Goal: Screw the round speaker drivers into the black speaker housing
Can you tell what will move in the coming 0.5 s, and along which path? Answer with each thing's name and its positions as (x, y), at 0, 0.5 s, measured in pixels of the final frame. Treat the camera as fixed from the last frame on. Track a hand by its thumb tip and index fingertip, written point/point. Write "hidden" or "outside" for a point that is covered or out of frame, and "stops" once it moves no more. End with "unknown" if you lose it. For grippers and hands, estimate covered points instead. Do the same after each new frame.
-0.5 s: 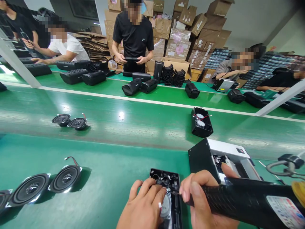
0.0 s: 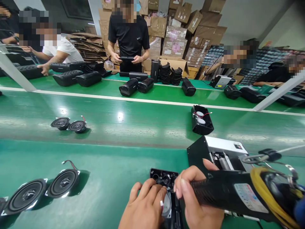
black electric screwdriver: (224, 191) (204, 179)
left hand: (158, 204)/(167, 188) (152, 207)/(166, 187)
right hand: (183, 180)/(196, 166) (177, 176)/(174, 178)

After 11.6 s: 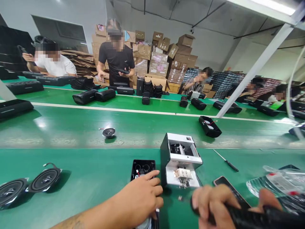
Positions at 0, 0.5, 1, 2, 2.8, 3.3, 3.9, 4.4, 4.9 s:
black electric screwdriver: hidden (219, 179) (197, 177) (159, 172) (222, 187) (256, 186) (238, 170) (223, 167) (187, 181)
black speaker housing: (144, 196) (121, 217) (129, 218) (130, 216) (136, 207) (136, 207) (136, 207) (133, 206) (134, 211)
round speaker driver: hidden (127, 208) (131, 213) (132, 211) (133, 210) (133, 210) (133, 210) (132, 210) (133, 215)
round speaker driver: (143, 225) outside outside outside hidden hidden hidden hidden hidden
left hand: (161, 218)/(155, 210) (116, 196)/(123, 185) (124, 207)/(128, 187) (123, 209)/(127, 188) (144, 203)/(142, 208) (151, 185)/(152, 192) (171, 151)/(177, 151) (130, 180)/(136, 174) (127, 218)/(137, 188)

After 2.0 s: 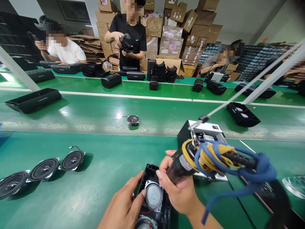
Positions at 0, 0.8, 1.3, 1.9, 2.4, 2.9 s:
black electric screwdriver: (183, 162) (292, 193) outside outside (283, 164) (230, 178)
black speaker housing: (152, 200) (159, 194) (159, 194) (159, 194) (156, 192) (155, 195)
left hand: (144, 191)/(145, 172) (164, 188)/(163, 193) (173, 173)/(174, 180) (193, 139)/(199, 139) (150, 166)/(155, 161) (148, 199)/(156, 173)
right hand: (161, 171)/(168, 157) (240, 168)/(275, 148) (270, 165)/outside (240, 157)/(271, 140) (230, 166)/(252, 146) (186, 166)/(208, 148)

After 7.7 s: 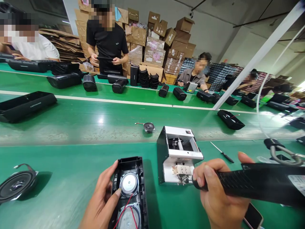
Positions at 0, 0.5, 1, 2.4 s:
black electric screwdriver: (255, 182) (236, 197) (187, 189) (194, 182)
round speaker driver: (129, 219) (129, 226) (128, 225) (129, 217)
left hand: (118, 182)/(117, 162) (116, 185)/(117, 164) (118, 188)/(119, 164) (116, 189)/(114, 166)
right hand: (206, 166)/(240, 149) (202, 178)/(227, 154) (156, 183)/(180, 158) (171, 180)/(194, 158)

